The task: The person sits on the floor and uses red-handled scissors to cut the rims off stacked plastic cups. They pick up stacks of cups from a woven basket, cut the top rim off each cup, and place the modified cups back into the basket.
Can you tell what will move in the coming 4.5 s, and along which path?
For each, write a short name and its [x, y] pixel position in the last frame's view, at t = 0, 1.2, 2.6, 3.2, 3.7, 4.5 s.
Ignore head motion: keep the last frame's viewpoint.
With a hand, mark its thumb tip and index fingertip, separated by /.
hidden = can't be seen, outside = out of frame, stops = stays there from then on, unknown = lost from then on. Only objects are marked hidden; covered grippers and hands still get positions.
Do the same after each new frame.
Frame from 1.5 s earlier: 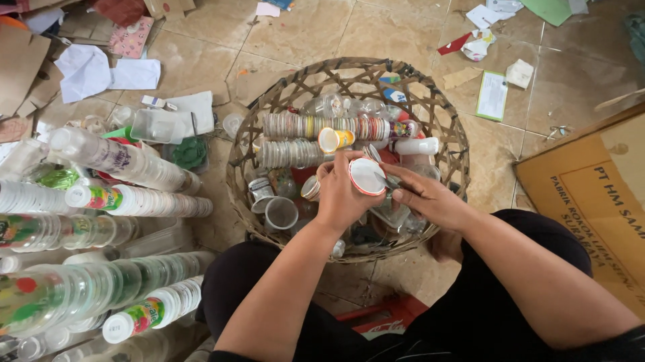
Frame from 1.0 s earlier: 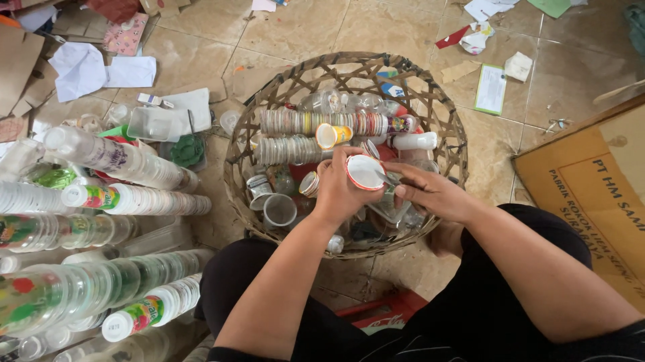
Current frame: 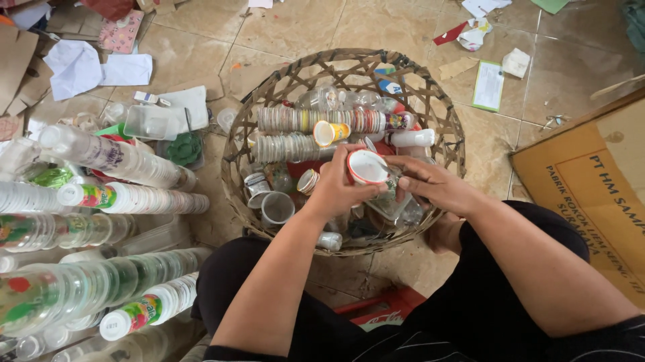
red-handled scissors: [399, 176] [400, 178] [397, 177] [397, 179] [398, 181] [425, 192]

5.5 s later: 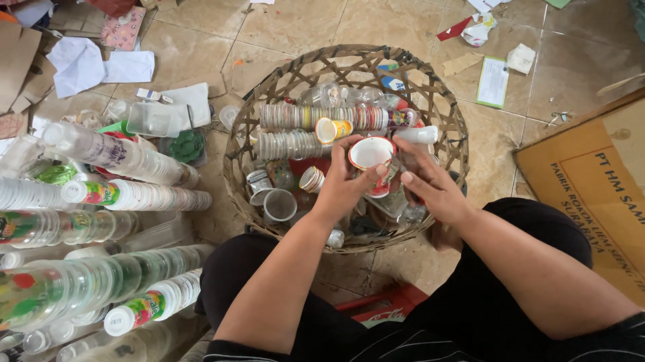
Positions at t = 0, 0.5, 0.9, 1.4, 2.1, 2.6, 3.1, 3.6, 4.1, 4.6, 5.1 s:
left hand: [382, 169]/[358, 138] [394, 171]/[363, 139] [395, 171]/[362, 141] [395, 172]/[364, 144] [392, 180]/[365, 145] [390, 183]/[368, 146] [385, 182]/[365, 136] [392, 179]/[367, 139] [382, 181]/[364, 139] [382, 186]/[365, 141] [387, 192]/[366, 143]
right hand: [407, 174]/[399, 142] [399, 175]/[391, 139] [400, 172]/[389, 141] [396, 172]/[387, 144] [400, 170]/[388, 144] [403, 167]/[387, 146] [403, 168]/[390, 144] [398, 170]/[386, 147] stops

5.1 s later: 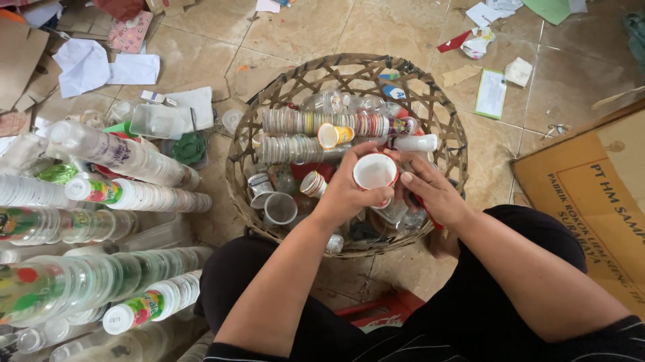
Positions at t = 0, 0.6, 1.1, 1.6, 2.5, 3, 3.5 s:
red-handled scissors: [414, 192] [403, 182] [405, 182] [411, 191] stops

